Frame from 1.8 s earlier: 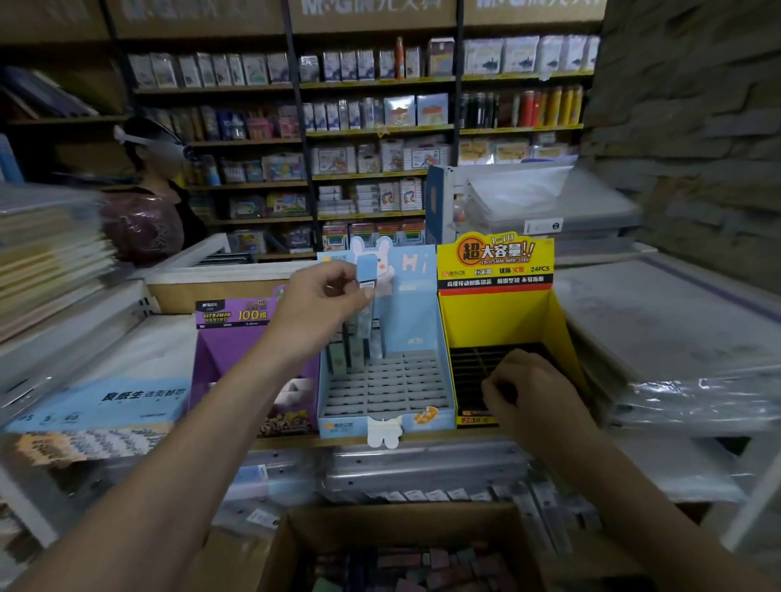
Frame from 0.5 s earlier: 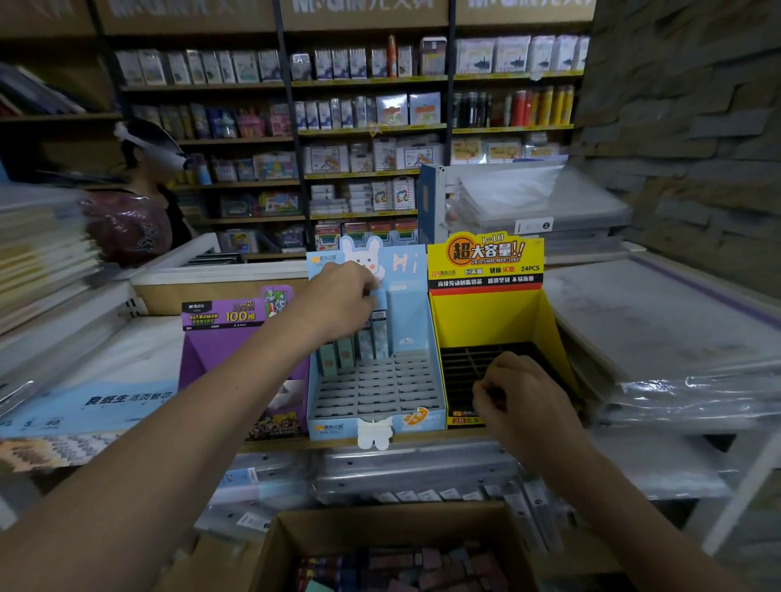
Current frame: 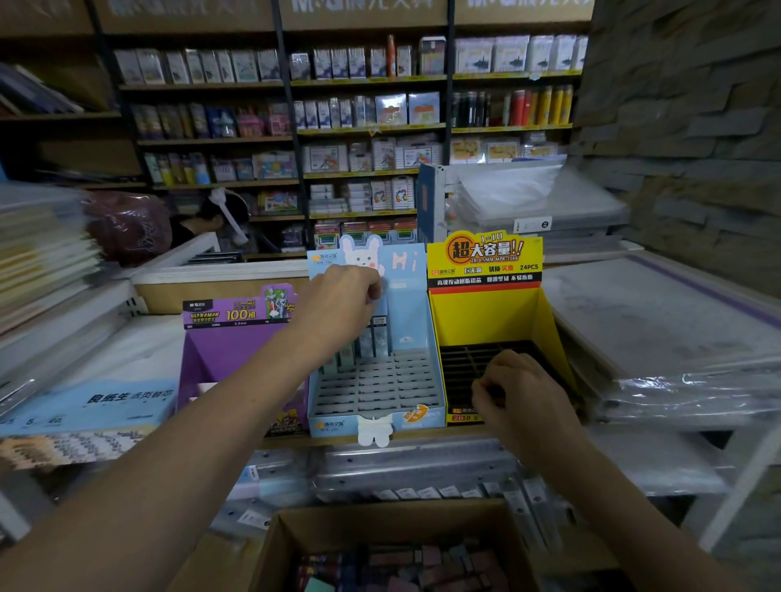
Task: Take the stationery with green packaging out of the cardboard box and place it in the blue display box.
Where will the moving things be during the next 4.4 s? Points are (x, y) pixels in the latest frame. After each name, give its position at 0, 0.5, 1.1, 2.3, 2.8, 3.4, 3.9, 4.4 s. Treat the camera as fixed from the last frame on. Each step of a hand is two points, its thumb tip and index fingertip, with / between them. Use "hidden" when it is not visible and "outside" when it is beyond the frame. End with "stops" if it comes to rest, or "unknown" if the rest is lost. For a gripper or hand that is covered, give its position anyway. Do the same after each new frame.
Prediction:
green-capped pencil lead case: hidden hidden hidden hidden outside outside (390, 530) (369, 352)
green-capped pencil lead case: hidden hidden hidden hidden outside outside (296, 549) (249, 450)
left hand: (364, 296)/(375, 297) (367, 322)/(373, 323) outside outside outside (345, 588)/(360, 577) (308, 503)/(316, 533) (260, 403)/(268, 433)
right hand: (478, 388)/(484, 400) (474, 379)/(474, 386) outside outside outside outside (386, 516)/(376, 499) (368, 340)/(372, 345)

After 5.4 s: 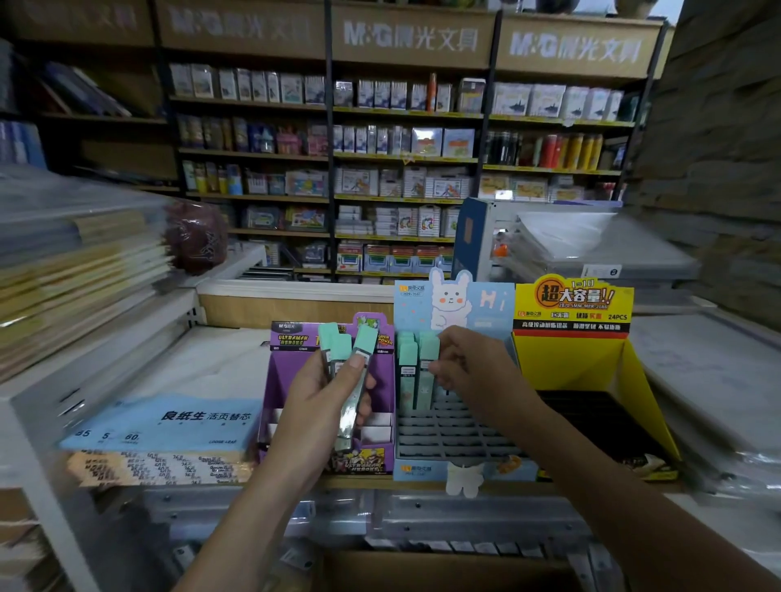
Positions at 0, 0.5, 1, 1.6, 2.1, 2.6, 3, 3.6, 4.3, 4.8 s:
green-capped pencil lead case: (356, 380) (360, 379) (396, 383) (429, 374) (409, 380) stops
green-capped pencil lead case: (340, 385) (340, 386) (375, 392) (331, 402) (336, 403) (356, 397) (389, 410) (441, 367) (429, 374) (427, 379)
green-capped pencil lead case: (330, 369) (330, 367) (362, 382) (324, 391) (325, 389) (339, 381) (370, 389) (351, 394) (358, 388) (376, 384)
left hand: (360, 357)/(363, 366) (362, 357)/(364, 363) (386, 361)/(405, 380) (335, 371)/(353, 386) (345, 370)/(353, 381) (363, 363)/(367, 375) (394, 371)/(408, 385) (357, 367)/(377, 384) (364, 361)/(386, 370) (387, 366)/(388, 360)
right hand: (433, 360)/(442, 361) (435, 371)/(444, 374) (413, 352)/(415, 362) (443, 355)/(449, 356) (418, 363)/(422, 363) (424, 365)/(430, 369) (406, 377)/(409, 385) (457, 342)/(463, 345) (437, 351)/(445, 356) (431, 370)/(444, 377)

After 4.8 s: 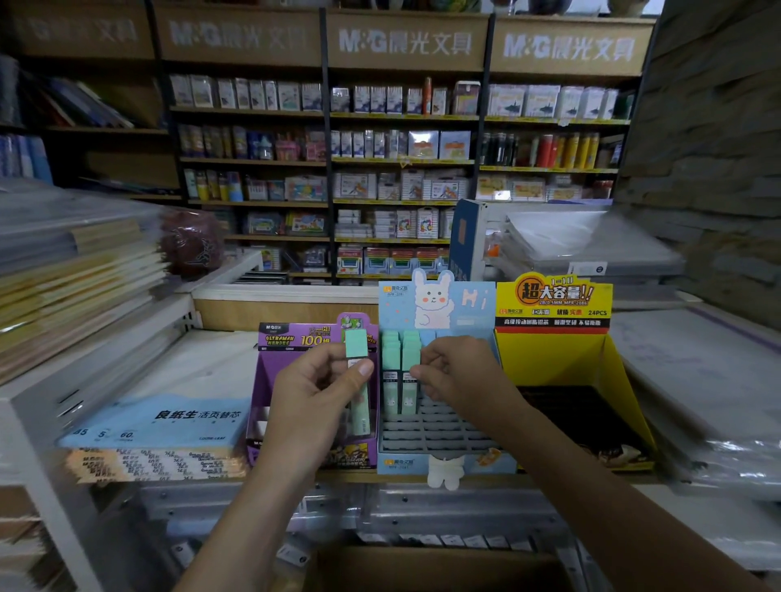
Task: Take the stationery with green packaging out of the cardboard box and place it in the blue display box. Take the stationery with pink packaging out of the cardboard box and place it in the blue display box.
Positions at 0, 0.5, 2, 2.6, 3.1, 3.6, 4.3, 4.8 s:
green-capped pencil lead case: (359, 381) (428, 344) (395, 384) stops
left hand: (366, 363)/(367, 357) (440, 329)/(429, 329) (401, 371)/(402, 355) (398, 382)/(392, 352) (423, 555)/(426, 555) outside outside outside
right hand: (413, 367)/(426, 373) (546, 393)/(544, 401) (559, 414)/(573, 444) (558, 411)/(572, 445) (505, 525)/(521, 569) outside outside outside

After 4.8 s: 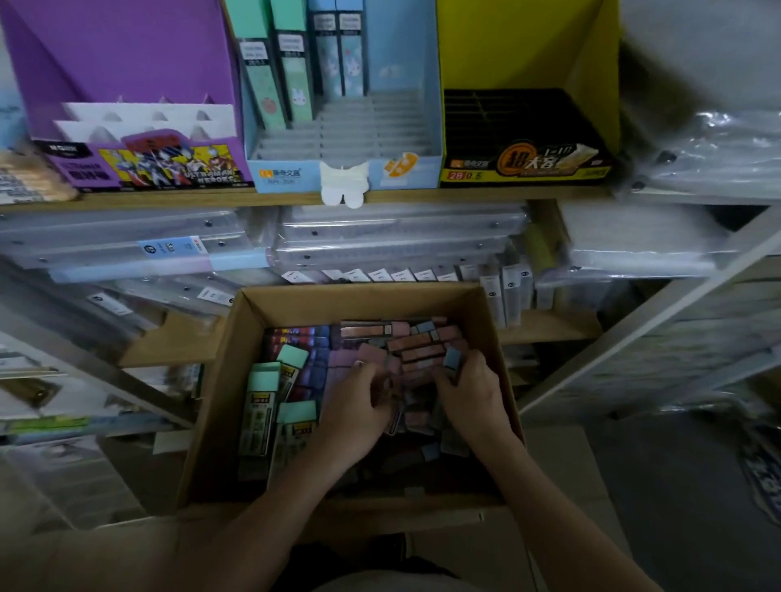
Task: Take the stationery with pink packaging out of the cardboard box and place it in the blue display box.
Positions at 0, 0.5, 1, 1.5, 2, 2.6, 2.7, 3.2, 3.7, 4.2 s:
blue-capped pencil lead case: (448, 378) (447, 391) (432, 398) (426, 394) (408, 372) (359, 353) (355, 346) (363, 134) outside (316, 22)
pink-capped pencil lead case: hidden hidden hidden hidden hidden (339, 342) (332, 336) (239, 260) (188, 148) (179, 139)
pink-capped pencil lead case: hidden hidden hidden (411, 378) (384, 358) (332, 325) (326, 318) (224, 230) (157, 109) (150, 102)
pink-capped pencil lead case: hidden hidden hidden hidden hidden (314, 338) (306, 329) (198, 250) (124, 138) (120, 128)
left hand: (398, 395)/(400, 380) (440, 381)/(433, 371) (431, 389)/(428, 386) (422, 381)/(428, 380) (390, 361)/(402, 349) (344, 335)/(348, 309) (329, 326)/(342, 310) (223, 241)/(266, 266) (150, 100)/(235, 167) (135, 89)/(222, 155)
right hand: (437, 367)/(455, 358) (435, 395)/(437, 372) (431, 405)/(421, 392) (420, 391)/(410, 381) (400, 378)/(381, 360) (343, 356)/(341, 337) (342, 350)/(338, 333) (349, 90)/(345, 123) outside outside

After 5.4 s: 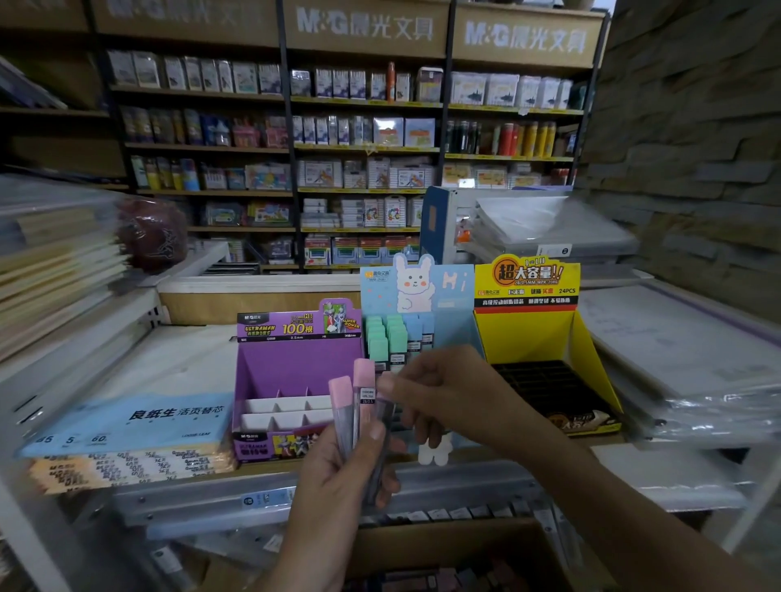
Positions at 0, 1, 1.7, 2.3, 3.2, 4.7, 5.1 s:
pink-capped pencil lead case: (379, 439) (443, 337) (455, 335) (447, 340) (462, 342) stops
pink-capped pencil lead case: (365, 415) (358, 417) (366, 419) (376, 421) (434, 414) (460, 342) (460, 342)
pink-capped pencil lead case: (344, 430) (339, 427) (352, 426) (365, 425) (423, 427) (420, 434) (438, 394)
left hand: (378, 422)/(389, 417) (357, 415)/(380, 421) (370, 421)/(395, 417) (385, 424)/(407, 416) (438, 416)/(456, 419) (421, 419)/(447, 421) (437, 374)/(453, 379)
right hand: (378, 380)/(396, 402) (455, 311)/(457, 314) (465, 317)/(464, 308) (456, 313)/(448, 311) (443, 362)/(440, 352) (466, 316)/(455, 307) (519, 353)/(520, 363)

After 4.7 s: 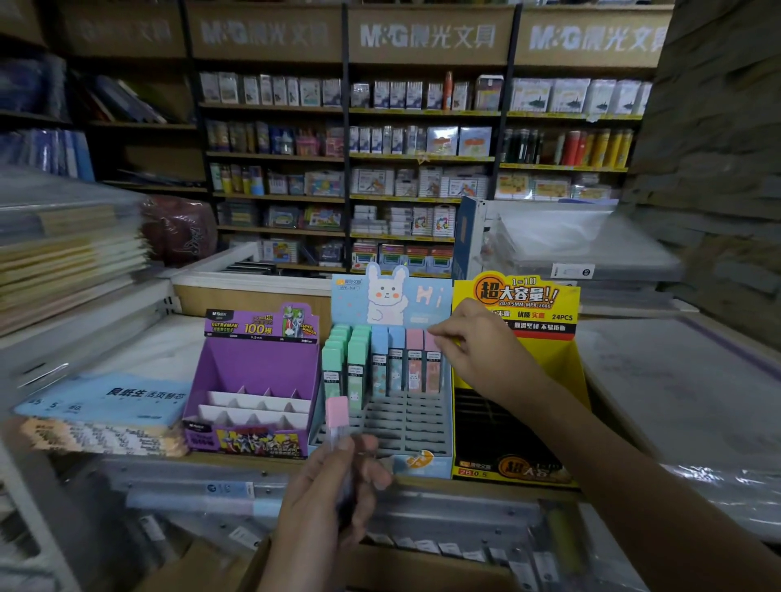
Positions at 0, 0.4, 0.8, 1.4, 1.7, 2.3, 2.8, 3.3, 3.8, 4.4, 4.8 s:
pink-capped pencil lead case: (340, 453) (358, 412) (403, 359) (419, 359) (425, 363) (421, 356) (430, 362) (431, 357) (437, 364) stops
left hand: (343, 437)/(377, 443) (359, 392)/(383, 399) (412, 349)/(423, 361) (429, 351)/(430, 351) (435, 358)/(446, 326) (431, 326)/(430, 327) (424, 333)/(444, 339) (416, 325)/(439, 319) (433, 333)/(446, 330) (433, 346)/(443, 331) (412, 496)/(420, 488)
right hand: (434, 333)/(428, 323) (488, 381)/(487, 392) (508, 406)/(509, 434) (509, 411)/(508, 433) (509, 409)/(510, 432) (509, 409)/(508, 431) (509, 410)/(505, 429) (508, 411)/(507, 429) (508, 413)/(511, 437) (510, 413)/(522, 455) (504, 526)/(489, 529)

